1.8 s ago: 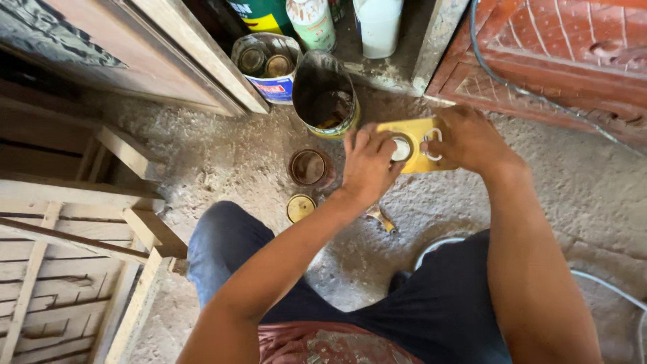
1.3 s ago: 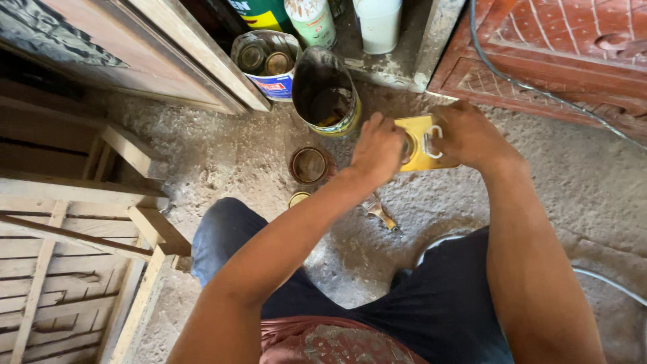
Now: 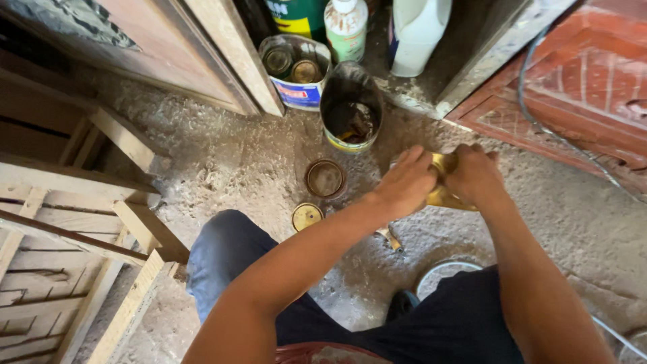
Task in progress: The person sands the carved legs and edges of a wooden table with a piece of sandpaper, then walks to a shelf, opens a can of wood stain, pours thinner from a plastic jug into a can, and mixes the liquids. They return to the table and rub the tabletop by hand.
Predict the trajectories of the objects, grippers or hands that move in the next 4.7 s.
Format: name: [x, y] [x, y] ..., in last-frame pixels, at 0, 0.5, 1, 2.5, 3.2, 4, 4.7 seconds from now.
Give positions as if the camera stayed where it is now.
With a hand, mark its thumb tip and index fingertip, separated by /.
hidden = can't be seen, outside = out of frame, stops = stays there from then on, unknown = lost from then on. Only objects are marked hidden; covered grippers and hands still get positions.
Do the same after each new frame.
rectangular wood stain tin with gold top: [441, 182] [434, 179] [436, 177] [444, 177] [449, 173] stops
left hand: [422, 188]/[425, 180] [406, 194]/[408, 156] [414, 210]/[406, 146] [432, 203]/[419, 150] [434, 200]/[424, 146] [433, 199]/[428, 126] [435, 195]/[426, 125]
right hand: [442, 175]/[455, 161] [442, 177]/[461, 155] [424, 187]/[445, 167] [433, 194]/[440, 175] [435, 189]/[448, 169] [449, 206]/[471, 147] [466, 113]/[483, 95]

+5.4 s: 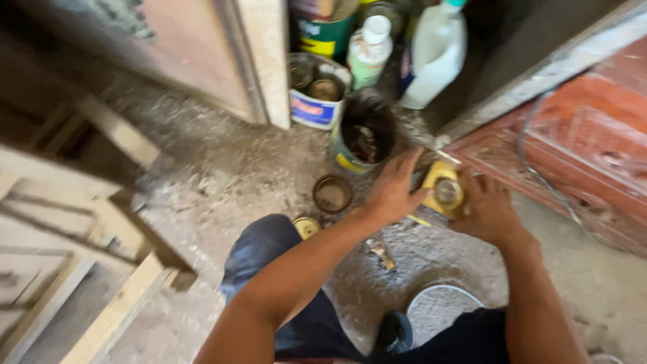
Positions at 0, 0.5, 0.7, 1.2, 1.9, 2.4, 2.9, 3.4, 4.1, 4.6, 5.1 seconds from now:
rectangular wood stain tin with gold top: [439, 192] [489, 183] [502, 179] [355, 108] [563, 208] [535, 200] [508, 30] [463, 50] [486, 25] [488, 21] [485, 32]
white plastic jug: [435, 56] [435, 56] [435, 56] [439, 47] [443, 37] [441, 34] [344, 10] [283, 113] [290, 125] [295, 145] [357, 158]
green jug cap: [455, 3] [455, 3] [455, 3] [457, 0] outside outside outside [262, 51] [270, 65] [283, 83] [364, 91]
left hand: [430, 190]/[418, 146] [417, 177]/[399, 137] [407, 169]/[384, 135] [346, 182]/[313, 152] [474, 57]/[436, 41] [458, 21]/[442, 19] [331, 59]/[336, 49] [288, 157]/[290, 146] [281, 178]/[286, 165] [284, 186]/[291, 173] [349, 204]/[352, 193]
right hand: [451, 224]/[462, 167] [493, 209]/[507, 188] [512, 199]/[515, 185] [396, 138]/[437, 66] [567, 230]/outside [538, 229]/[600, 199] [510, 55]/[589, 24] [456, 27]/[520, 26] [424, 65]/[434, 41] [423, 80]/[437, 58] [478, 104]/[485, 96]

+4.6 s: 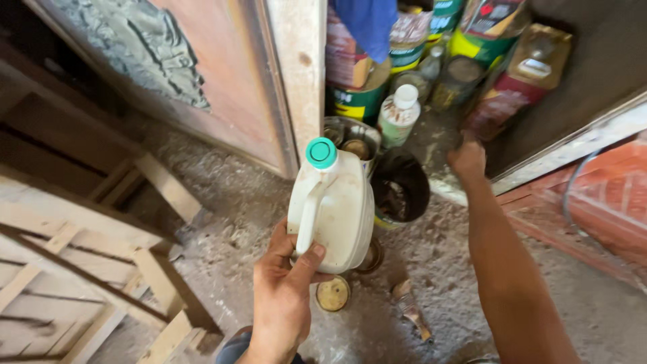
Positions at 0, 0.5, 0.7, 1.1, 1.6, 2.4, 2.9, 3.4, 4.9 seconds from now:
rectangular wood stain tin with gold top: [516, 85] [513, 98] stops
white plastic jug: [332, 210] [397, 228] [468, 233] [468, 234] [459, 237] [460, 237] [458, 237] [461, 238] [464, 250]
green jug cap: [321, 153] [406, 163] [484, 176] [483, 206] [464, 201] [471, 200] [469, 199] [475, 201] [437, 227]
open green and yellow paint can: [400, 191] [400, 191] [400, 191] [400, 191] [390, 188] [415, 188] [336, 182] [225, 169] [236, 187]
left hand: [318, 249]/[325, 236] [387, 274]/[390, 261] [460, 276]/[455, 261] [480, 267]/[477, 247] [374, 207]/[364, 211] [392, 212]/[387, 206] [310, 225]/[305, 212] [213, 180]/[213, 185] [429, 247]/[453, 222]
right hand: [453, 139]/[465, 118] [518, 168]/[524, 160] [537, 238]/[535, 236] [463, 238]/[475, 244] [462, 229]/[474, 230] [467, 228]/[479, 225] [467, 227]/[479, 225] [475, 230]/[487, 229] [470, 241]/[472, 231]

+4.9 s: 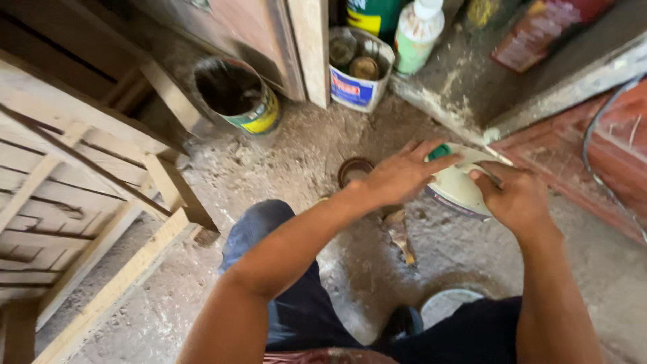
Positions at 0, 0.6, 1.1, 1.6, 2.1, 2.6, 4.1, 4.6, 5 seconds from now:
white plastic jug: [465, 182] [458, 199] [437, 197] [422, 201] [437, 208] [437, 214] [440, 211] [441, 176] [452, 184]
green jug cap: [439, 153] [428, 163] [409, 173] [388, 134] [407, 130] [413, 127] [421, 132] [424, 150] [425, 152]
left hand: [429, 176]/[459, 152] [423, 196]/[445, 163] [398, 179]/[415, 166] [391, 146]/[384, 128] [405, 136]/[398, 112] [414, 138]/[406, 116] [417, 137]/[414, 123] [417, 158]/[420, 147] [433, 171]/[437, 160]
right hand: [474, 174]/[479, 164] [459, 187]/[463, 177] [431, 183]/[434, 175] [408, 188]/[414, 188] [404, 190]/[417, 194] [402, 193]/[416, 197] [406, 195]/[420, 197] [447, 173]/[454, 166] [457, 186]/[461, 177]

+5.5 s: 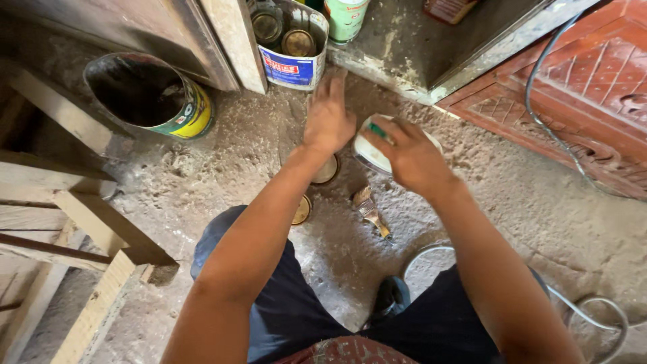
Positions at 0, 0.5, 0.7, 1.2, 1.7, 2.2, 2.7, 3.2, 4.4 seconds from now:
white plastic jug: [394, 147] [393, 149] [393, 153] [414, 118] [394, 33] [400, 10] stops
green jug cap: [377, 129] [372, 134] [381, 121] [434, 51] hidden hidden hidden hidden hidden
small round brown can: [325, 168] [325, 168] [325, 168] [325, 168] [325, 168] [325, 168] [325, 168] [319, 165] [351, 101]
round gold can lid: [301, 209] [301, 209] [301, 209] [301, 209] [301, 209] [293, 204] [302, 159] [314, 161] [350, 92]
paintbrush with yellow handle: [370, 211] [370, 211] [370, 211] [370, 211] [370, 211] [362, 206] [375, 166] [395, 137] [385, 101]
left hand: [349, 114]/[344, 71] [346, 107]/[340, 80] [342, 110]/[336, 83] [337, 108]/[327, 80] [265, 169]/[250, 149] [299, 211]/[272, 185] [312, 173]/[272, 144] [335, 170]/[302, 146] [367, 121]/[331, 76]
right hand: [388, 151]/[372, 130] [374, 147]/[374, 126] [372, 135]/[390, 119] [453, 77]/[459, 78] [432, 16]/[449, 10] [367, 212]/[368, 200] [381, 173]/[387, 169] [407, 156]/[414, 150] [391, 121]/[402, 117]

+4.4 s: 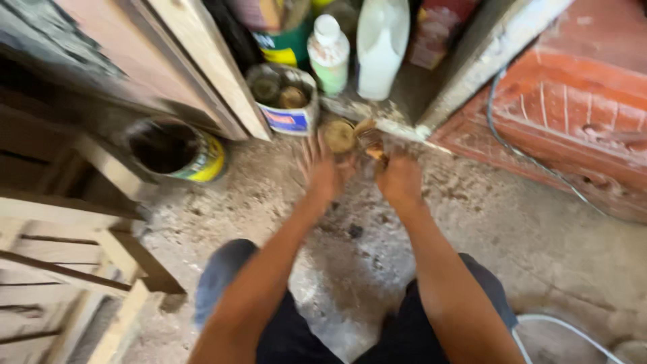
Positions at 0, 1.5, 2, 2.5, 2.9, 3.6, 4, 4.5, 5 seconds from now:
paintbrush with yellow handle: [371, 142] [352, 146] [352, 146] [352, 146] [352, 146] [352, 146] hidden hidden hidden

